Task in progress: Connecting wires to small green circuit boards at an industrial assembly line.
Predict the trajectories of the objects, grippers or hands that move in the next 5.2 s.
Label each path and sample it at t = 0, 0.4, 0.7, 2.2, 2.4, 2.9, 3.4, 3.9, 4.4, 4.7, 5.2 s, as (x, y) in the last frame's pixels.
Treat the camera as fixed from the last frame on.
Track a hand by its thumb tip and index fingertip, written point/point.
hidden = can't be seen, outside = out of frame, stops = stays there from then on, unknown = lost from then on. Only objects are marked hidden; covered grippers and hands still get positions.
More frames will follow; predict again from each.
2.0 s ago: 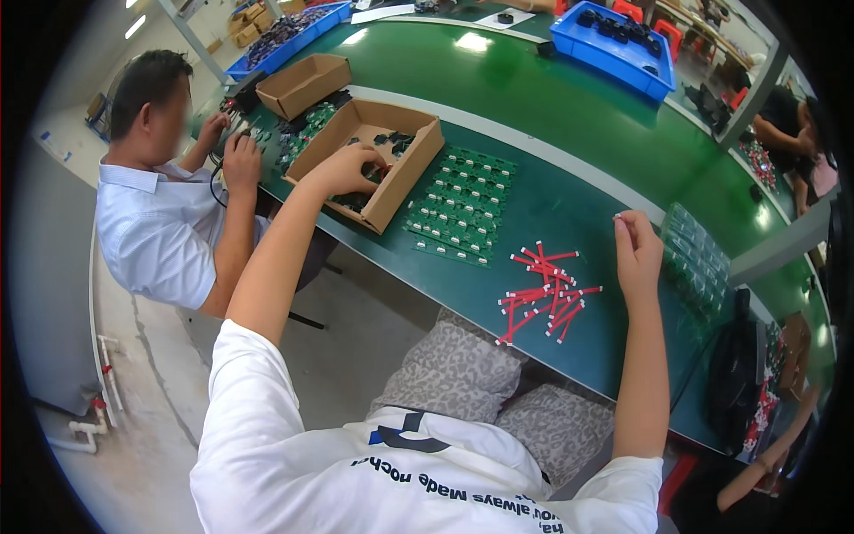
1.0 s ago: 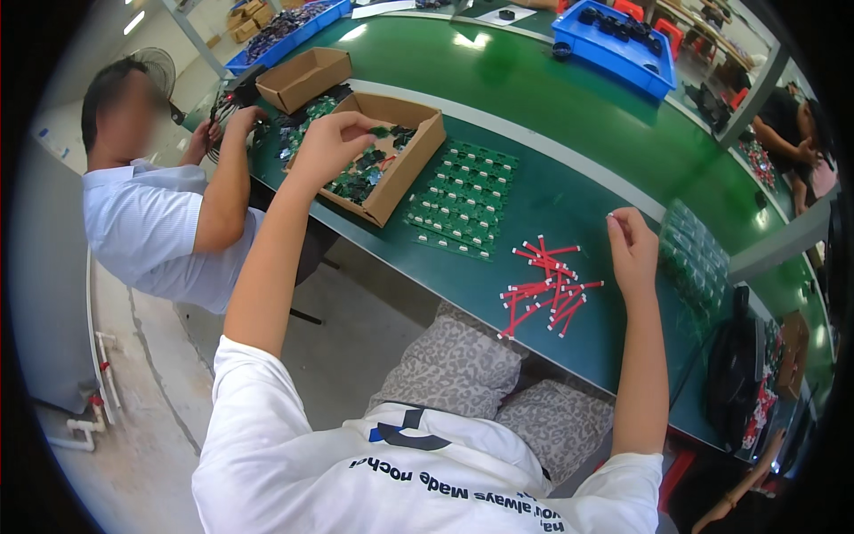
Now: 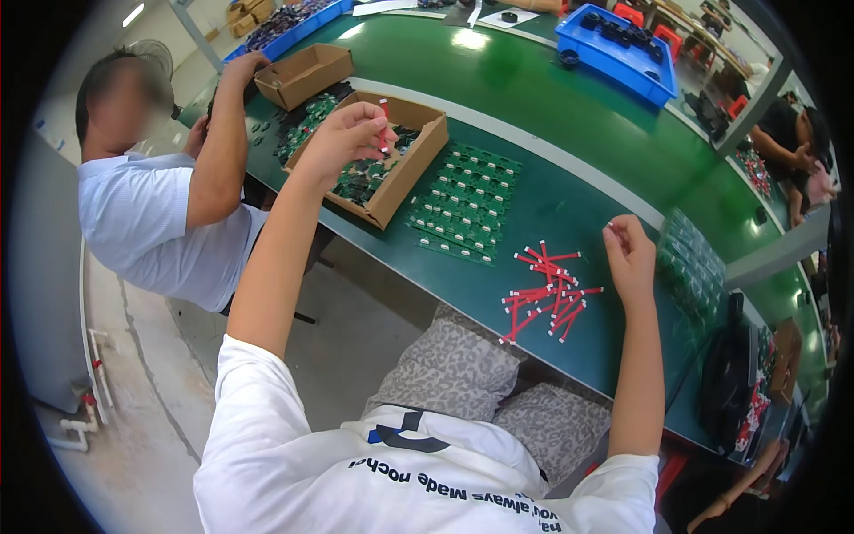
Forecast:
small green circuit board: hidden hidden hidden (619, 199) (616, 203) (615, 215) (612, 215) (613, 217) (612, 223) (607, 205) (585, 209)
red wire with white connectors: (383, 127) (440, 166) (558, 249) (648, 221) (641, 217) (637, 219) (634, 227) (639, 235) (628, 232) (636, 223) (609, 230)
left hand: (382, 120)/(385, 123) (440, 159)/(447, 156) (552, 259)/(554, 253) (610, 187)/(616, 181) (611, 196)/(617, 183) (612, 212)/(617, 198) (613, 217)/(619, 207) (615, 221)/(618, 213) (614, 229)/(617, 221) (610, 209)/(616, 203) (593, 207)/(596, 203)
right hand: (609, 229)/(612, 230) (606, 231)/(617, 247) (565, 250)/(563, 250) (647, 225)/(639, 238) (634, 225)/(629, 230) (630, 225)/(628, 224) (624, 230)/(624, 232) (621, 230)/(623, 232) (618, 236)/(620, 239) (665, 242)/(667, 249) (642, 282)/(654, 283)

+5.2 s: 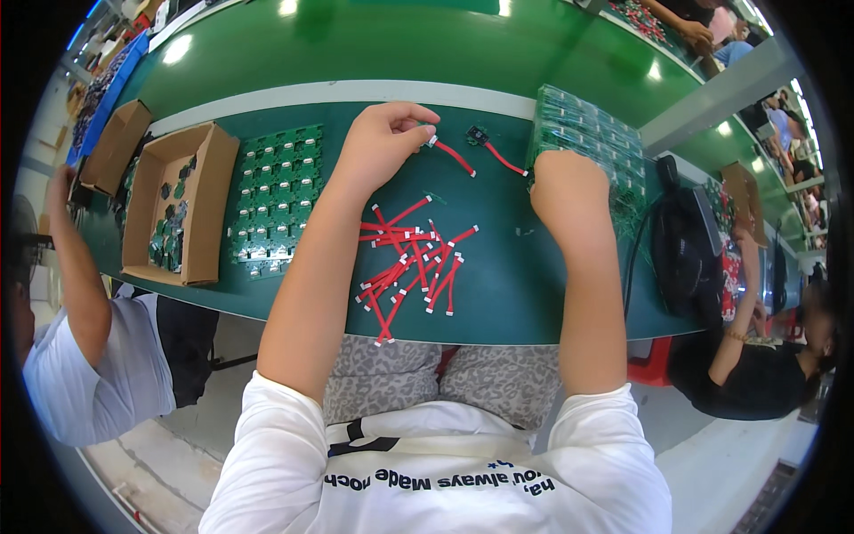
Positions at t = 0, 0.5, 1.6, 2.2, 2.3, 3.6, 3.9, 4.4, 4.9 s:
small green circuit board: hidden hidden (445, 127) (441, 125) (440, 125) (461, 142) stops
red wire with white connectors: (462, 236) (462, 236) (458, 244) (445, 238) (446, 233) (499, 148) (499, 151) (490, 141) (483, 145)
left hand: (431, 131)/(437, 123) (421, 119)/(412, 111) (439, 125)/(445, 115) (437, 125)/(443, 114) (437, 127)/(444, 115) (450, 136)/(462, 127) (455, 140)/(462, 121) (458, 145)/(464, 126) (462, 144)/(467, 130)
right hand: (536, 189)/(552, 185) (543, 190)/(547, 189) (488, 241)/(491, 230) (476, 230)/(474, 220) (476, 227)/(476, 217) (502, 128)/(488, 113) (498, 133)/(487, 123) (489, 134)/(487, 137) (481, 144)/(483, 146)

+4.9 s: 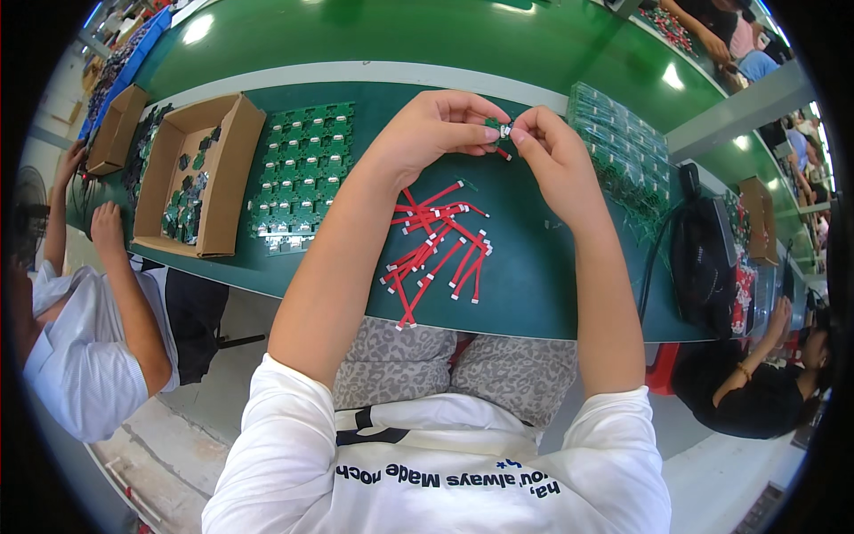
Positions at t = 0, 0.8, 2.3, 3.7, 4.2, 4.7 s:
small green circuit board: (495, 127) (493, 129) (518, 95) hidden hidden hidden
red wire with white connectors: (519, 135) (516, 140) (540, 112) hidden hidden hidden
left hand: (498, 132)/(503, 119) (495, 134)/(498, 124) (452, 131)/(451, 111) (463, 96)/(467, 90) (447, 117)/(448, 112) (280, 73)/(309, 59)
right hand: (516, 134)/(518, 136) (513, 141)/(517, 141) (540, 118)/(541, 110) (731, 129)/(727, 123) (752, 217)/(746, 220) (533, 143)/(534, 127)

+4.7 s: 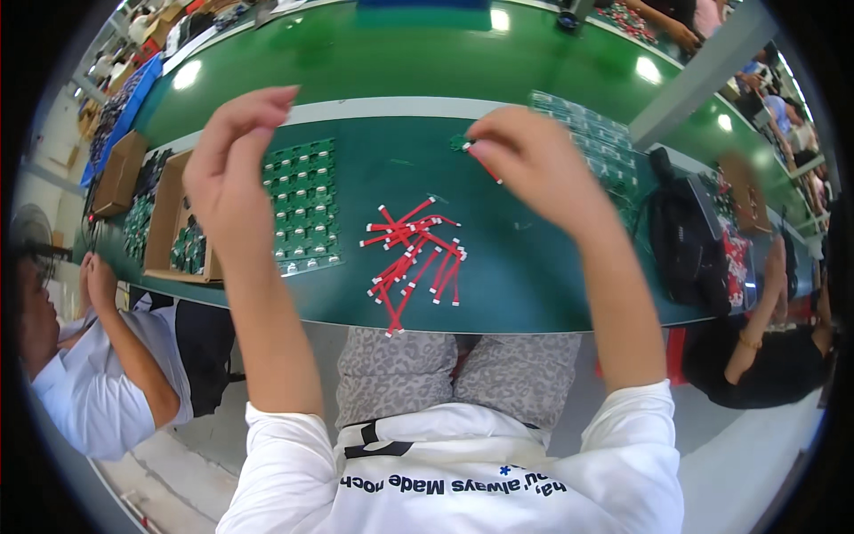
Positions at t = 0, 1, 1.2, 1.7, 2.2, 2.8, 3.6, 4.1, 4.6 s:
small green circuit board: hidden hidden hidden (253, 139) (438, 131) (436, 135) (432, 119) (443, 130) (444, 134)
red wire with white connectors: hidden hidden hidden (420, 175) (464, 136) (479, 158) (473, 127) (463, 143) (462, 148)
left hand: (259, 122)/(280, 108) (203, 225)/(200, 216) (195, 212)/(192, 210) (238, 135)/(246, 131) (425, 129)/(431, 111) (425, 132)/(432, 121) (421, 120)/(426, 111) (440, 129)/(438, 121) (443, 134)/(446, 122)
right hand: (483, 152)/(484, 137) (384, 232)/(391, 225) (384, 221)/(386, 216) (414, 177)/(414, 173) (462, 135)/(463, 136) (469, 131)/(461, 142) (471, 128)/(469, 129) (460, 144)/(465, 144) (458, 146)/(461, 151)

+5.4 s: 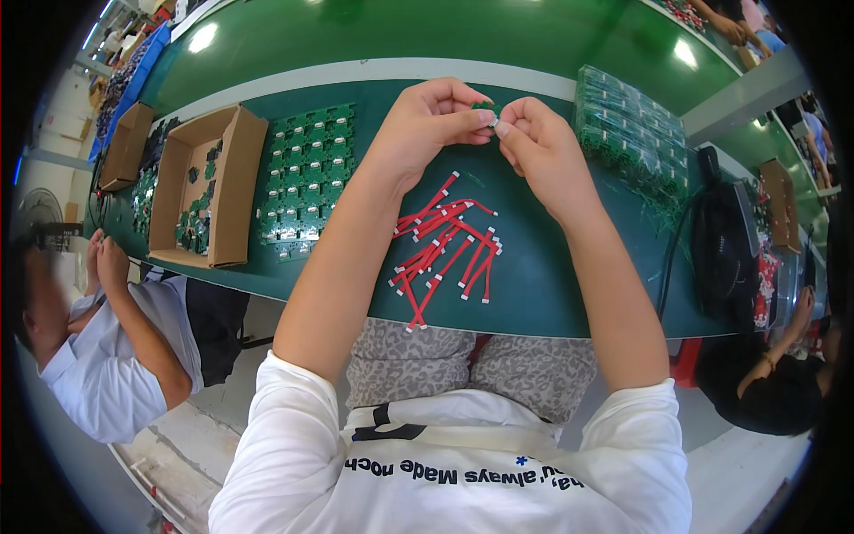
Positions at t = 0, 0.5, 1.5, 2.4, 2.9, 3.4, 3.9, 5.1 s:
red wire with white connectors: (507, 129) (519, 111) (505, 159) hidden hidden hidden hidden hidden
red wire with white connectors: hidden hidden hidden hidden hidden hidden (440, 189) (530, 140)
left hand: (486, 115)/(487, 106) (480, 107)/(478, 103) (467, 116)/(479, 109) (294, 67)/(300, 83) (196, 180)/(191, 168) (220, 205)/(213, 198) (194, 182)/(192, 185) (482, 91)/(490, 64)
right hand: (499, 128)/(502, 129) (537, 111)/(540, 109) (501, 141)/(512, 143) (783, 208)/(774, 203) (550, 178)/(543, 156) (460, 205)/(463, 199) (460, 177)/(464, 174) (516, 112)/(515, 110)

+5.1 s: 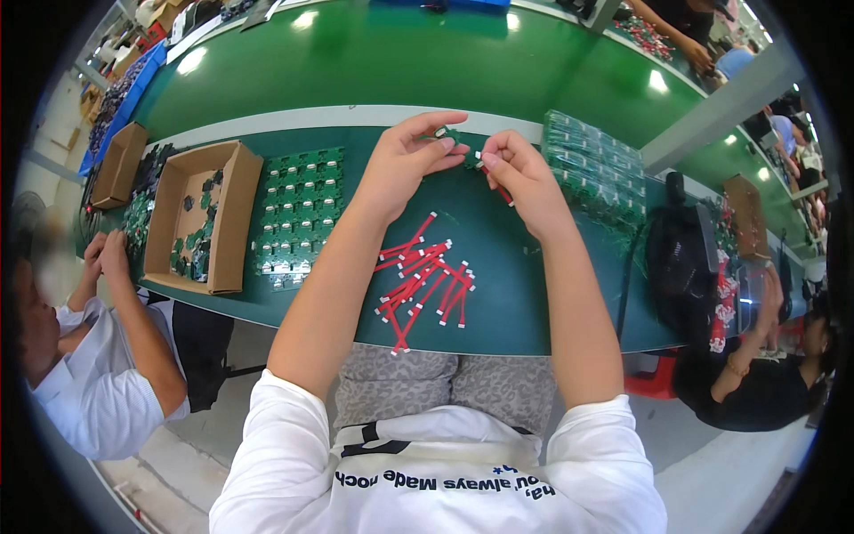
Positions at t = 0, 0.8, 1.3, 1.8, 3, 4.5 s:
small green circuit board: (448, 138) (461, 153) (460, 156) (463, 161) (462, 162) hidden
red wire with white connectors: (498, 183) (478, 162) (480, 167) (481, 173) (479, 175) hidden
left hand: (455, 141)/(463, 115) (460, 158)/(473, 141) (461, 160)/(465, 149) (463, 164)/(468, 149) (457, 164)/(457, 156) (185, 189)/(179, 174)
right hand: (485, 158)/(484, 156) (478, 160)/(480, 159) (475, 166)/(480, 168) (479, 174)/(483, 172) (474, 175)/(478, 176) (390, 253)/(382, 240)

